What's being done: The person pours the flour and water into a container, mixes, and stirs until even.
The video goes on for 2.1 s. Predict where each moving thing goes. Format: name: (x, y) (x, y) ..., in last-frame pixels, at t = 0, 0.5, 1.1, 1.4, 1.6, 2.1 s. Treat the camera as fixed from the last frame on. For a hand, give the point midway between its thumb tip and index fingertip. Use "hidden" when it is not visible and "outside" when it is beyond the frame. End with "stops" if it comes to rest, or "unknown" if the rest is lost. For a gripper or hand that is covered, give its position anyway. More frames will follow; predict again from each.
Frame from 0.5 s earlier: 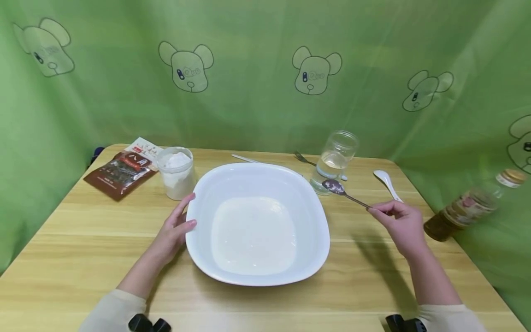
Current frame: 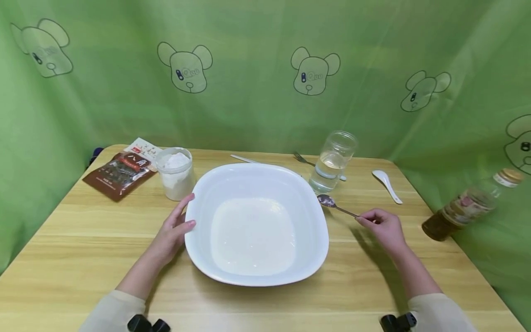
right hand: (370, 217) (361, 218) (355, 219) stops

